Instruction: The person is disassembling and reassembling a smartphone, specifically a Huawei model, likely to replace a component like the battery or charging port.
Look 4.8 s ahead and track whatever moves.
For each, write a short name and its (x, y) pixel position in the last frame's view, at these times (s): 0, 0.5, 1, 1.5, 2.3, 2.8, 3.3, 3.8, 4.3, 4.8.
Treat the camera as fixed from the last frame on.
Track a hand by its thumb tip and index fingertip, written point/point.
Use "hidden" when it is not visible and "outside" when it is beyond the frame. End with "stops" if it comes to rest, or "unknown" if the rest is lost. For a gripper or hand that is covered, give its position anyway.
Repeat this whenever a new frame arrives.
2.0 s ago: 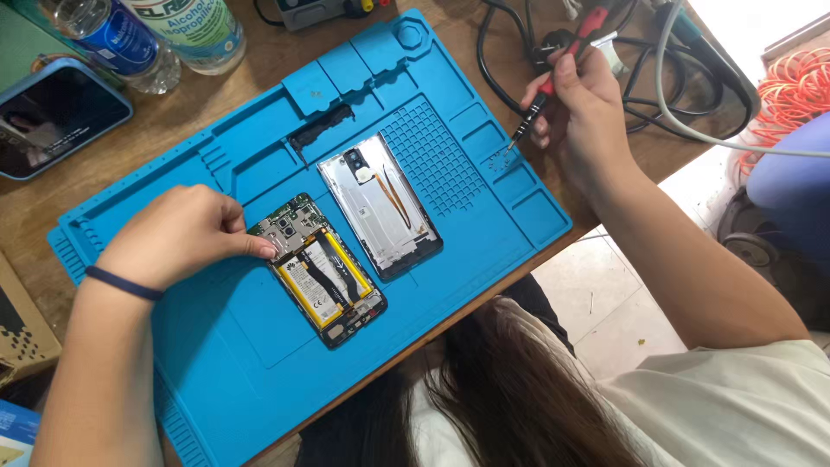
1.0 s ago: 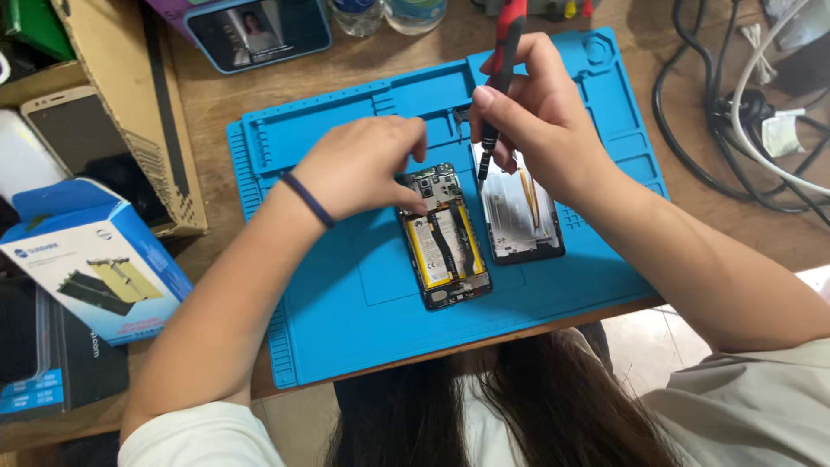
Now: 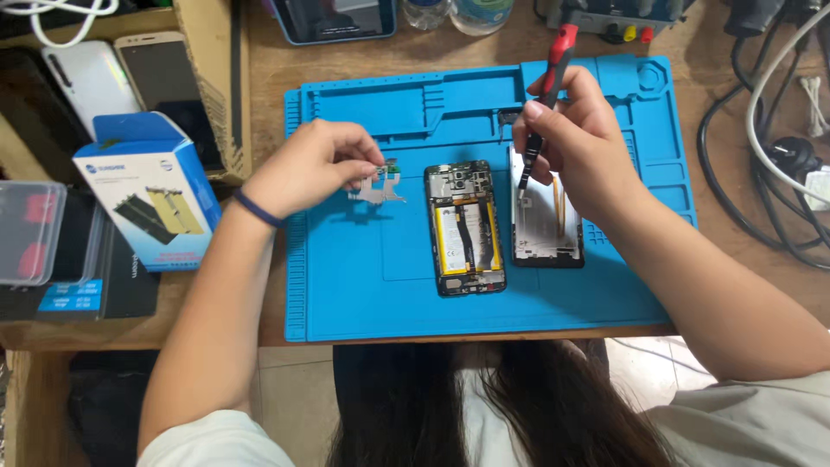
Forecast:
red and black screwdriver: (546, 104) (531, 122) (529, 117) (533, 118) (532, 113) (521, 121) (516, 124) (515, 125) (504, 134) (488, 150)
silver metal shield plate: (376, 191) (338, 206) (340, 203) (345, 205) hidden hidden hidden hidden hidden hidden
left hand: (376, 169)/(380, 166) (337, 192)/(333, 178) (341, 191)/(337, 178) (345, 197)/(332, 191) (436, 218)/(431, 167) (437, 211)/(436, 168) (438, 209)/(432, 164) (440, 212)/(434, 168) (440, 209)/(437, 164) (426, 187)/(424, 160)
right hand: (528, 107)/(540, 101) (520, 118)/(527, 106) (517, 120)/(522, 106) (519, 117)/(526, 104) (510, 140)/(513, 135) (501, 152)/(497, 148) (496, 154)/(494, 149) (504, 178)/(507, 145) (499, 196)/(498, 155) (491, 207)/(495, 171)

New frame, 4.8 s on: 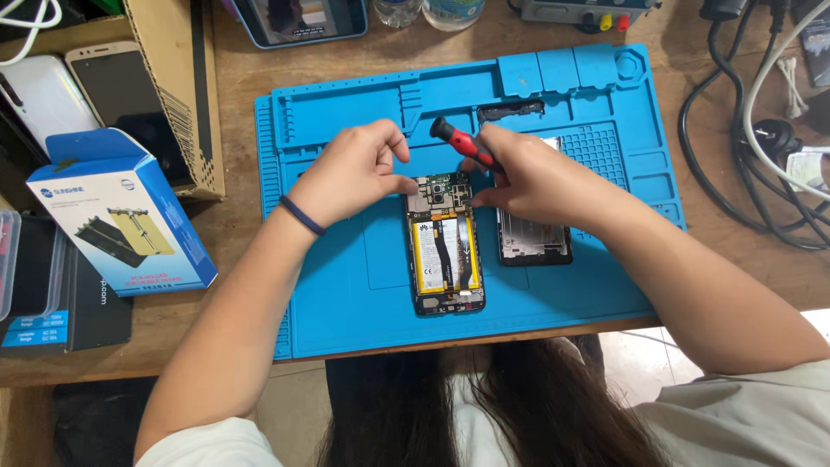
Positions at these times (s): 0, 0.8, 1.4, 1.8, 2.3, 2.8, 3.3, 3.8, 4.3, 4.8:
red and black screwdriver: (471, 148) (470, 213) (456, 209) (458, 192) (463, 188) (472, 214) (469, 203) (466, 187) (501, 122) (489, 122)
left hand: (410, 190)/(406, 162) (440, 226)/(438, 188) (438, 228)/(425, 207) (433, 229)/(403, 223) (440, 227)/(410, 222) (438, 226)/(437, 189) (425, 216)/(416, 190) (428, 211)/(417, 199) (433, 225)/(437, 225) (440, 223)/(441, 223)
right hand: (477, 207)/(479, 169) (486, 238)/(470, 201) (476, 222)/(459, 203) (473, 207)/(462, 196) (473, 204)/(468, 198) (482, 223)/(477, 219) (483, 217)/(468, 204) (483, 204)/(466, 184) (488, 135)/(493, 168) (490, 144)/(482, 104)

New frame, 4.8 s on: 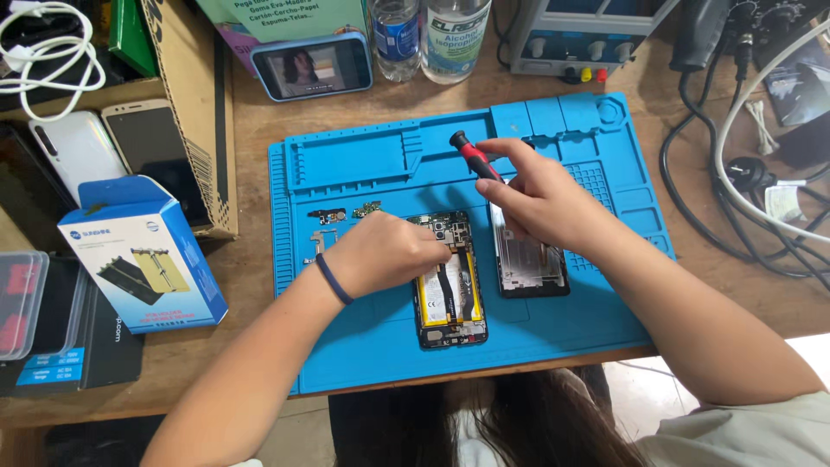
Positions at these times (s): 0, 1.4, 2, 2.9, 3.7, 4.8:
left hand: (441, 259)/(442, 259) (442, 246)/(443, 240) (441, 244)/(444, 237) (416, 241)/(437, 231) (419, 245)/(436, 235) (425, 241)/(441, 231)

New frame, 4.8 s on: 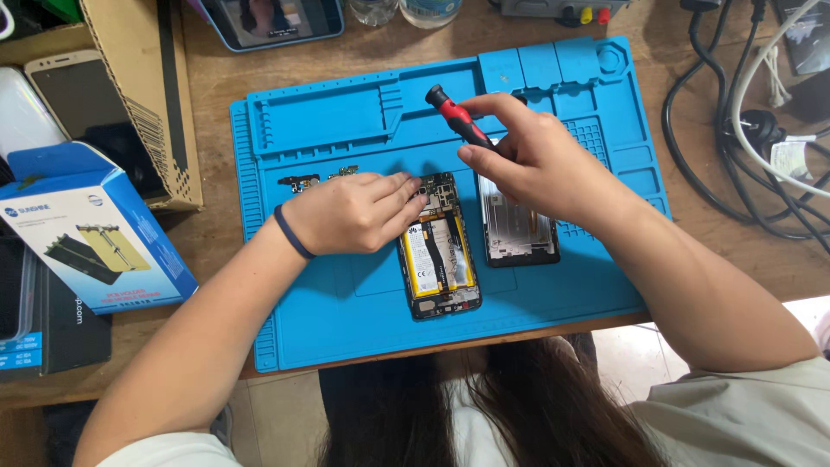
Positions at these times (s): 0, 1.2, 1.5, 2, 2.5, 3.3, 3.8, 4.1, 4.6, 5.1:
red and black screwdriver: (467, 127) (457, 179) (456, 179) (457, 179) (454, 179) (454, 170) (479, 120) stops
black flex ribbon cable: (458, 252) (458, 252) (455, 250) (458, 250) (457, 248) (468, 245) (467, 301) (465, 313) (462, 331) (427, 303)
left hand: (405, 209)/(422, 198) (435, 203)/(438, 193) (439, 200)/(434, 201) (435, 202)/(433, 200) (433, 207)/(431, 205) (438, 208)/(431, 198) (504, 298)/(488, 257) (499, 273)/(492, 248) (497, 271)/(494, 241) (493, 253)/(496, 245)
right hand: (462, 156)/(457, 113) (475, 194)/(458, 176) (473, 195)/(457, 176) (471, 197)/(456, 181) (469, 199)/(458, 188) (472, 193)/(459, 183) (481, 152)/(467, 129) stops

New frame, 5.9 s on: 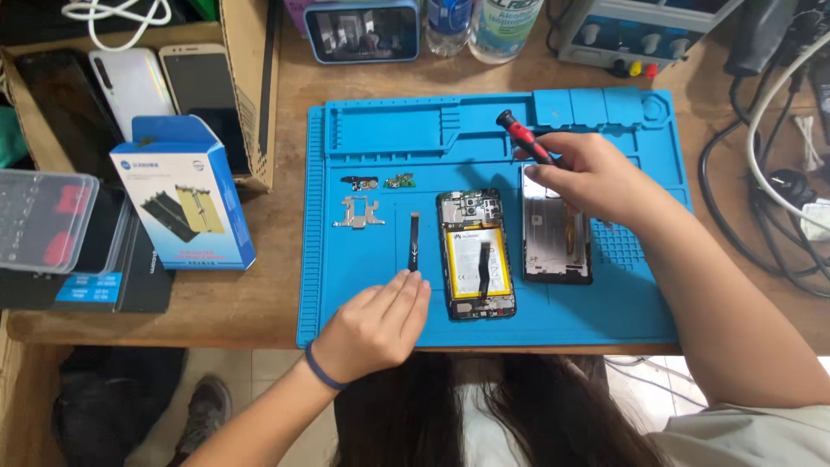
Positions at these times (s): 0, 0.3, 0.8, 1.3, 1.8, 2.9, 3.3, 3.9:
black flex ribbon cable: (414, 244) (407, 232) (404, 228) (410, 231) (414, 241) stops
left hand: (420, 300)/(426, 289) (414, 283)/(416, 275) (410, 275)/(416, 270) (424, 281)/(427, 276) (427, 266)/(385, 204) (394, 212)/(403, 214) (394, 203)/(407, 208) (284, 174)/(280, 168)

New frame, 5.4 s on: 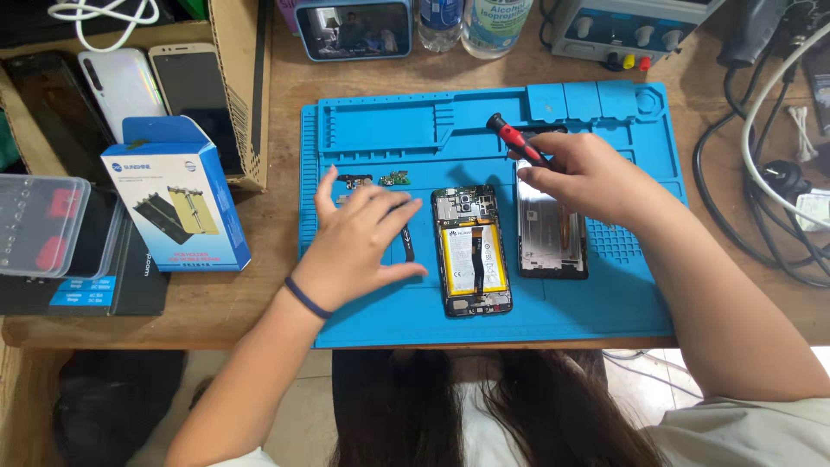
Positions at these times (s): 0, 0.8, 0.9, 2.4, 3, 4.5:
red and black screwdriver: (523, 145) (523, 145) (525, 146) (525, 147) (523, 146) (501, 178)
left hand: (426, 270)/(416, 209) (418, 265)/(409, 206) (435, 274)/(414, 204) (437, 279)/(425, 225) (284, 170)/(294, 174) (472, 275)/(475, 269)
right hand: (532, 175)/(524, 153) (531, 176)/(524, 153) (533, 174)/(526, 152) (534, 177)/(527, 152) (533, 178)/(525, 153) (505, 203)/(504, 191)

